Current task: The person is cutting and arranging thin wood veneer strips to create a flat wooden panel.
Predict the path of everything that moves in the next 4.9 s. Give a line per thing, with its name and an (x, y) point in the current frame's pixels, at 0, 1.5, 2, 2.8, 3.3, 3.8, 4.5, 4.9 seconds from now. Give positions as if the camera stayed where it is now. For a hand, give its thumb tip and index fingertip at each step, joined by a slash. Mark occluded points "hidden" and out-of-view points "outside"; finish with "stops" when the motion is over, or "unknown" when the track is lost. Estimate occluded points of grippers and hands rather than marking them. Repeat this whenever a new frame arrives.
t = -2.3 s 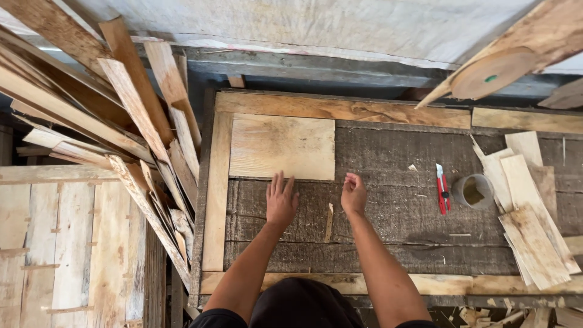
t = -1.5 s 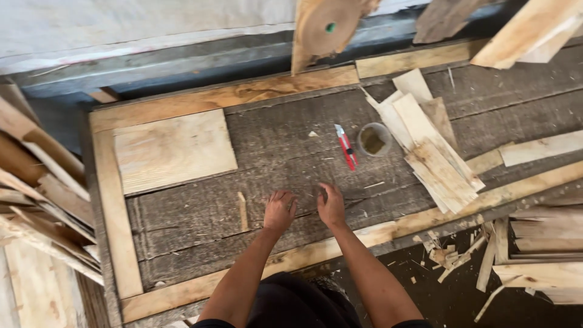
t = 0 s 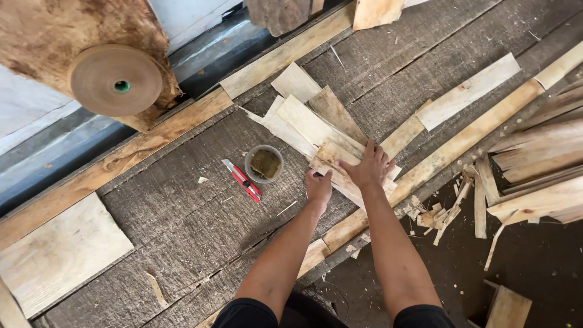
stack of veneer offcuts: (323, 138) (210, 209) (207, 215) (213, 216) (197, 225) stops
long narrow veneer strip with gray end: (326, 141) (218, 202) (215, 203) (213, 211) (234, 189) (160, 234) (107, 264) (141, 245)
wide veneer strip with splinter tail: (296, 137) (182, 211) (173, 218) (201, 222) (173, 239) stops
short brown-stained veneer piece: (351, 173) (242, 244) (238, 247) (229, 249) (211, 262) (202, 269) (202, 269) (203, 263)
left hand: (332, 172)/(315, 170) (226, 230)/(222, 228) (226, 234)/(215, 227) (212, 241)/(200, 236) (197, 249)/(176, 241) (174, 261)/(179, 258) (116, 290)/(121, 285) (145, 275)/(150, 271)
right hand: (336, 163)/(373, 138) (244, 226)/(267, 202) (245, 231)/(247, 211) (242, 220)/(244, 216) (253, 202)/(254, 195) (196, 244)/(194, 236) (172, 279)/(179, 265) (206, 257)/(213, 237)

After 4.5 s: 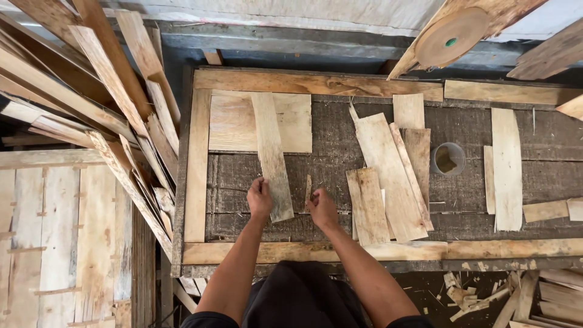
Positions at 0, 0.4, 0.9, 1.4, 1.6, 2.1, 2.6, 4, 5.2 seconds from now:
stack of veneer offcuts: (397, 171) (397, 171) (402, 167) (409, 165) (411, 164) (419, 160) (432, 156) (426, 151) (412, 155)
long narrow veneer strip with gray end: (271, 157) (303, 160) (329, 167) (337, 170) (344, 168) (349, 172) (357, 175) (353, 172) (353, 172)
wide veneer strip with splinter tail: (390, 175) (390, 175) (390, 175) (389, 152) (392, 152) (422, 147) (432, 143) (427, 137) (399, 139)
short brown-stained veneer piece: (368, 207) (371, 201) (392, 196) (406, 192) (409, 189) (426, 188) (443, 183) (417, 187) (401, 188)
left hand: (266, 180)/(265, 179) (291, 183)/(291, 184) (314, 188)/(313, 189) (323, 191)/(322, 191) (328, 191)/(327, 192) (334, 192)/(333, 193) (341, 195)/(342, 195) (400, 194)/(389, 181) (414, 193)/(421, 171)
right hand: (305, 200)/(315, 194) (351, 201)/(373, 189) (401, 190)/(405, 184) (372, 205)/(402, 177) (383, 203)/(410, 177) (398, 194)/(427, 180) (415, 194)/(433, 181) (433, 187)/(455, 187) (436, 162)/(438, 153)

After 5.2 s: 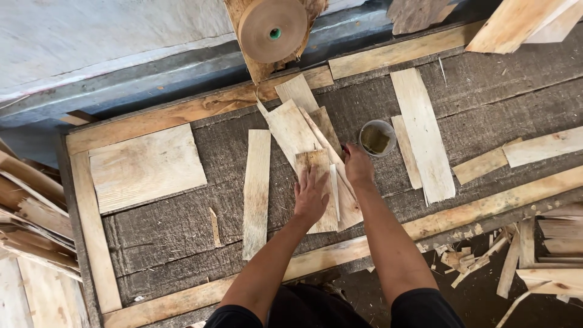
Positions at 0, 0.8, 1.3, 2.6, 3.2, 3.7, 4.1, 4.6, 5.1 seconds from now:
red utility knife: (346, 152) (345, 152) (343, 136) (273, 196) (277, 204) (270, 207) (272, 203) (298, 189) (326, 180)
long narrow veneer strip with gray end: (257, 194) (257, 194) (257, 194) (258, 195) (250, 205) (240, 206) (240, 204) (237, 188) (237, 188)
short brown-stained veneer piece: (316, 190) (316, 190) (316, 190) (316, 190) (316, 190) (316, 190) (316, 190) (313, 194) (290, 200)
left hand: (327, 195)/(327, 170) (326, 198)/(323, 172) (323, 193)/(320, 175) (245, 224)/(245, 212) (218, 225)/(212, 221) (212, 217)/(207, 202) (214, 214)/(214, 213) (235, 213)/(232, 203) (271, 216)/(271, 207)
right hand: (347, 154)/(347, 143) (345, 157)/(346, 150) (348, 153)/(353, 147) (272, 208)/(280, 206) (263, 218)/(272, 219) (257, 221)/(265, 223) (259, 217)/(268, 218) (294, 194)/(304, 190) (331, 191)/(338, 180)

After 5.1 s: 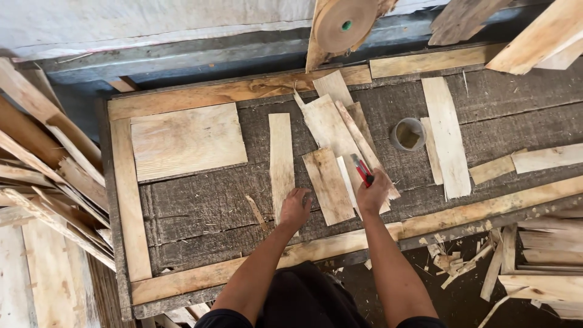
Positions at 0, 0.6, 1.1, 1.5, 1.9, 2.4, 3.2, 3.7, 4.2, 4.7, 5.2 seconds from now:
red utility knife: (362, 170) (366, 163) (350, 165) (356, 159) (340, 160) (352, 164) (298, 166) (279, 184) (260, 191) (231, 187) (227, 189)
wide veneer strip with splinter tail: (337, 141) (337, 141) (328, 141) (329, 140) (316, 158) (305, 161) (254, 187) (229, 189) (215, 189) stops
left hand: (309, 199)/(309, 191) (319, 201)/(316, 190) (318, 203)/(315, 188) (320, 206)/(316, 190) (310, 174)/(321, 179) (295, 181)/(290, 171) (228, 199)/(231, 191) (226, 215)/(210, 177) (213, 213)/(200, 172) (214, 217)/(205, 175) (213, 218)/(204, 175)
right hand: (365, 181)/(373, 171) (371, 171)/(375, 172) (351, 175)/(358, 173) (354, 170)/(358, 168) (329, 170)/(331, 172) (341, 169)/(346, 165) (286, 176)/(287, 177) (265, 190)/(266, 189) (254, 197)/(261, 205) (234, 204)/(247, 187) (235, 211)/(240, 187)

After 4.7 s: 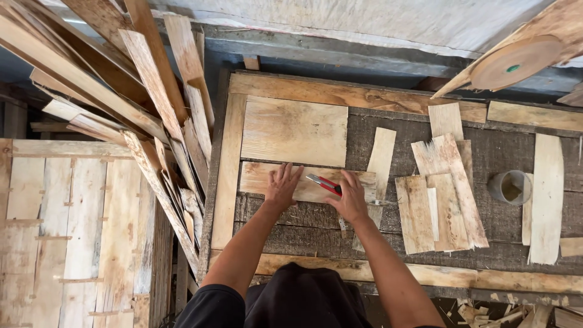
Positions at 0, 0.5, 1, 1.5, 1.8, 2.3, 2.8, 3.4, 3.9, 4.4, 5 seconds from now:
red utility knife: (325, 184) (319, 184) (318, 182) (317, 182) (317, 182) (328, 205) (333, 200) (332, 194) (360, 181) (391, 178) (421, 179)
long narrow veneer strip with gray end: (376, 182) (376, 182) (376, 182) (376, 182) (376, 182) (376, 182) (376, 182) (376, 182) (376, 182) (375, 188) (399, 189)
right hand: (324, 200)/(340, 188) (322, 207)/(334, 186) (321, 206)/(332, 184) (320, 205)/(332, 183) (319, 206)/(331, 183) (335, 214)/(342, 205) (333, 211)/(342, 207) (337, 203)/(347, 198) (355, 191)/(366, 187) (381, 188)/(390, 190) (408, 187)/(413, 189)

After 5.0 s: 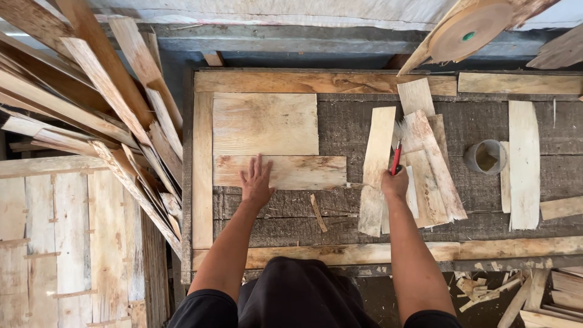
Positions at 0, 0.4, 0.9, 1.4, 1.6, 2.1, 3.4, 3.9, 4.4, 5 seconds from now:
red utility knife: (396, 159) (359, 166) (347, 170) (343, 169) (344, 169) (368, 168) (348, 192) stops
left hand: (274, 191)/(271, 159) (267, 183)/(267, 158) (316, 193)/(311, 164) (317, 190)/(313, 164) (318, 189)/(313, 164) (320, 188)/(313, 166) (334, 185)/(326, 163) stops
right hand: (384, 168)/(390, 170) (349, 174)/(354, 177) (341, 179)/(345, 178) (342, 180)/(348, 178) (342, 180)/(347, 179) (358, 176)/(363, 184) (341, 203)/(356, 185) (340, 207)/(355, 188) stops

